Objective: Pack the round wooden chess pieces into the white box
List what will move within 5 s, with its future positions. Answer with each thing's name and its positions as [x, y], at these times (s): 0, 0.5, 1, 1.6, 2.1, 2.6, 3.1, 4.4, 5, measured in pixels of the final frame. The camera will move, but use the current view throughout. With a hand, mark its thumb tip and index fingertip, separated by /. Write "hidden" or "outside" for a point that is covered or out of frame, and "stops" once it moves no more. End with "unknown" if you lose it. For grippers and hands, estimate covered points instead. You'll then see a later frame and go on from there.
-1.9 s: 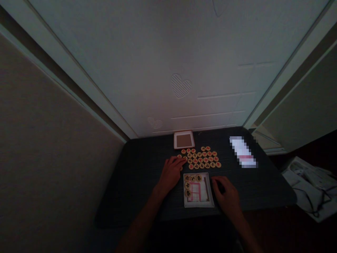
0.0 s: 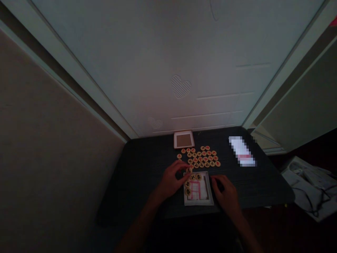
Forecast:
round wooden chess piece: [189, 170] [192, 174] [198, 182] [208, 180] [203, 181] [202, 181] [205, 181] [189, 200] [188, 200]
left hand: [190, 174]/[191, 168] [193, 177]/[193, 173] [199, 184]/[201, 179] [189, 186]/[187, 188] [188, 191]/[185, 191] stops
right hand: [214, 181]/[211, 179] [214, 180]/[212, 179] [202, 189]/[198, 182] [210, 185]/[207, 178] [205, 187]/[200, 182] [206, 186]/[201, 180] [208, 187]/[203, 181] [192, 200]/[189, 201] [199, 196]/[192, 197]

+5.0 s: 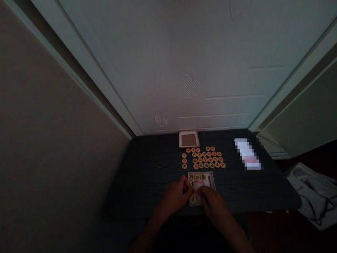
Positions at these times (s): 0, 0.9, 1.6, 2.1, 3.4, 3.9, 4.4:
round wooden chess piece: [204, 155] [204, 155] [204, 155] [204, 155] [204, 151] [208, 148] [198, 182]
left hand: [191, 188]/[188, 188] [190, 186]/[189, 186] [194, 166]/[194, 167] [206, 146]/[207, 143] [205, 152]/[205, 151] [209, 151]/[210, 146] [203, 186]/[198, 181]
right hand: [204, 195]/[197, 196] [205, 191]/[196, 185] [222, 182]/[221, 179] [225, 181]/[222, 179] stops

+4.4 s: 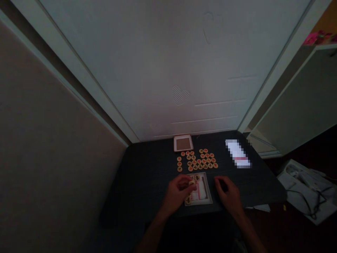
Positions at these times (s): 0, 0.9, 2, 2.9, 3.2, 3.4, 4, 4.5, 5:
round wooden chess piece: [192, 183] [189, 195] [197, 197] [196, 184] [192, 185] [191, 186] [206, 178] [203, 178] [202, 177]
left hand: [196, 186]/[192, 182] [187, 200]/[190, 193] [184, 198]/[186, 196] [190, 192]/[191, 192] [193, 189]/[191, 190] [193, 187]/[192, 187] [184, 187]/[185, 186] [184, 192]/[186, 191] [184, 193]/[186, 192]
right hand: [217, 181]/[215, 180] [193, 203]/[190, 193] [198, 200]/[196, 194] [197, 186]/[194, 183] [194, 188]/[189, 182] [194, 190]/[190, 185] [207, 184]/[206, 179] [205, 183]/[201, 179] [204, 182]/[202, 176]

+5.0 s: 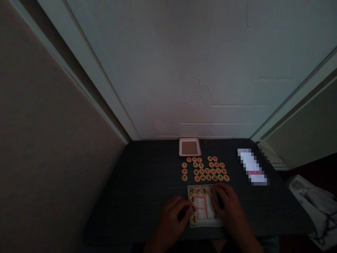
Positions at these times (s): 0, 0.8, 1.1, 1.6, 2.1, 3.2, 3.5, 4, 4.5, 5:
round wooden chess piece: [184, 178] [184, 178] [184, 178] [184, 178] [184, 178] [184, 184] [182, 183] [188, 189] [196, 190] [212, 204]
left hand: [190, 209]/[192, 207] [190, 208]/[193, 208] [190, 208]/[193, 208] [190, 208]/[193, 207] [185, 191]/[188, 188] [184, 188]/[185, 182] [185, 187]/[184, 180] [191, 190]/[188, 188] [199, 195]/[196, 184] [211, 210]/[216, 202]
right hand: [214, 198]/[212, 190] [215, 196]/[211, 191] [213, 197]/[211, 193] [210, 195]/[210, 193] [226, 196]/[225, 204] [229, 195]/[225, 192] stops

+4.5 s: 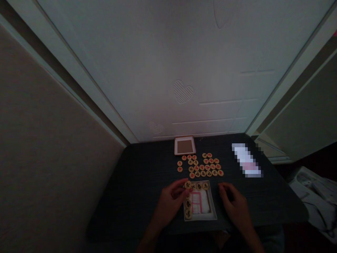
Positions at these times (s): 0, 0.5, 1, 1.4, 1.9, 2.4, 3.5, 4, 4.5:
round wooden chess piece: [188, 186] [204, 199] [206, 197] [206, 197] [207, 196] [208, 194] stops
left hand: [190, 190]/[189, 180] [203, 204]/[208, 196] [204, 202]/[210, 196] [206, 201]/[206, 199] [206, 200]/[207, 198] [206, 198]/[209, 197] [189, 197]/[186, 181] [186, 191]/[184, 179] [203, 175]/[206, 176]
right hand: [221, 188]/[218, 186] [221, 188]/[218, 186] [221, 188]/[218, 187] [221, 188]/[218, 186] [215, 195]/[213, 193] [215, 196]/[212, 194] [208, 194]/[215, 199] [210, 193]/[215, 200] [216, 189]/[216, 195]

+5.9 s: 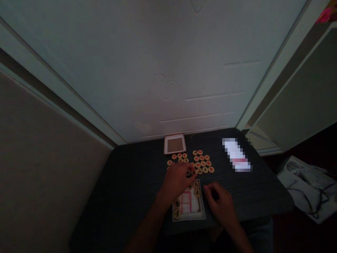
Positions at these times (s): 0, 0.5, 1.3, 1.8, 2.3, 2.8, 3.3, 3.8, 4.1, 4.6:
round wooden chess piece: [193, 172] [190, 181] [185, 189] [188, 191] [185, 195] stops
left hand: [195, 175]/[195, 172] [192, 186]/[192, 179] [183, 196]/[184, 190] [174, 195]/[176, 192] [175, 201]/[179, 195] [174, 200]/[178, 197] [174, 200]/[179, 196] [175, 199]/[179, 196] [175, 198]/[179, 193] [177, 198]/[182, 189]
right hand: [205, 188]/[206, 194] [205, 188]/[206, 194] [188, 198]/[184, 192] [186, 199]/[186, 190] [185, 201]/[181, 198] [186, 198]/[184, 196] [186, 202]/[184, 200] [185, 201]/[184, 198] stops

